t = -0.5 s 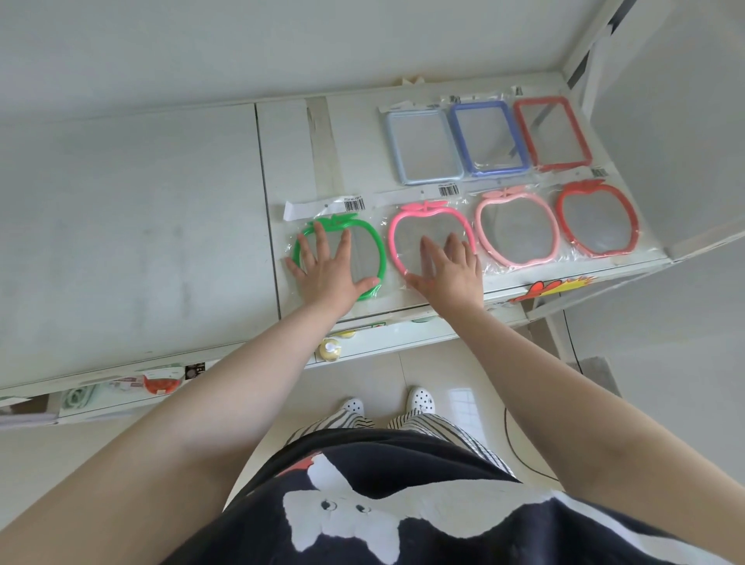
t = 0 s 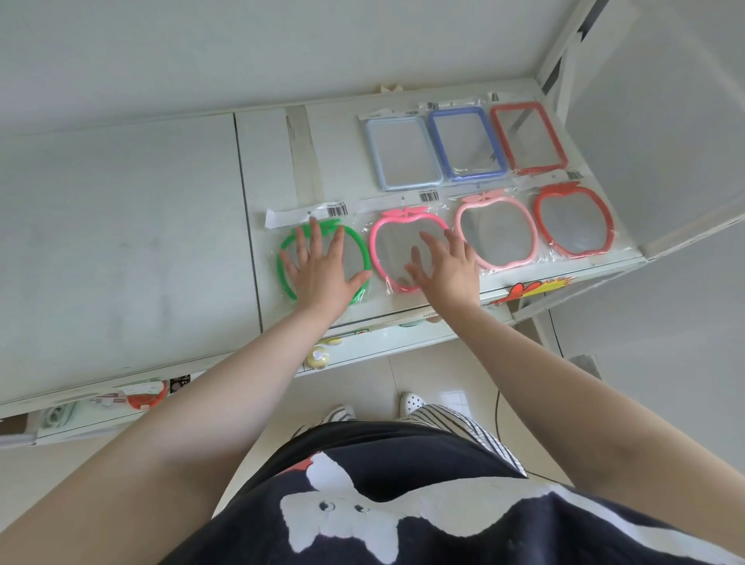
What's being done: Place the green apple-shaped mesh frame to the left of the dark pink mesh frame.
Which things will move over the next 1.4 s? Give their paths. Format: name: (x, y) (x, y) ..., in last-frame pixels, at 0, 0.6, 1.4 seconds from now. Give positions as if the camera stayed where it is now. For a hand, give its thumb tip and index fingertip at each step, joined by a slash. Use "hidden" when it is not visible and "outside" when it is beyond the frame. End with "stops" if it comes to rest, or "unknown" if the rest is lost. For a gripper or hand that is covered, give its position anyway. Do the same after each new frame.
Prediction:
left hand: (369, 270)/(340, 225) (469, 253)/(444, 211) (497, 245)/(473, 201)
right hand: (412, 260)/(426, 232) (498, 255)/(503, 216) (545, 221)/(551, 195)

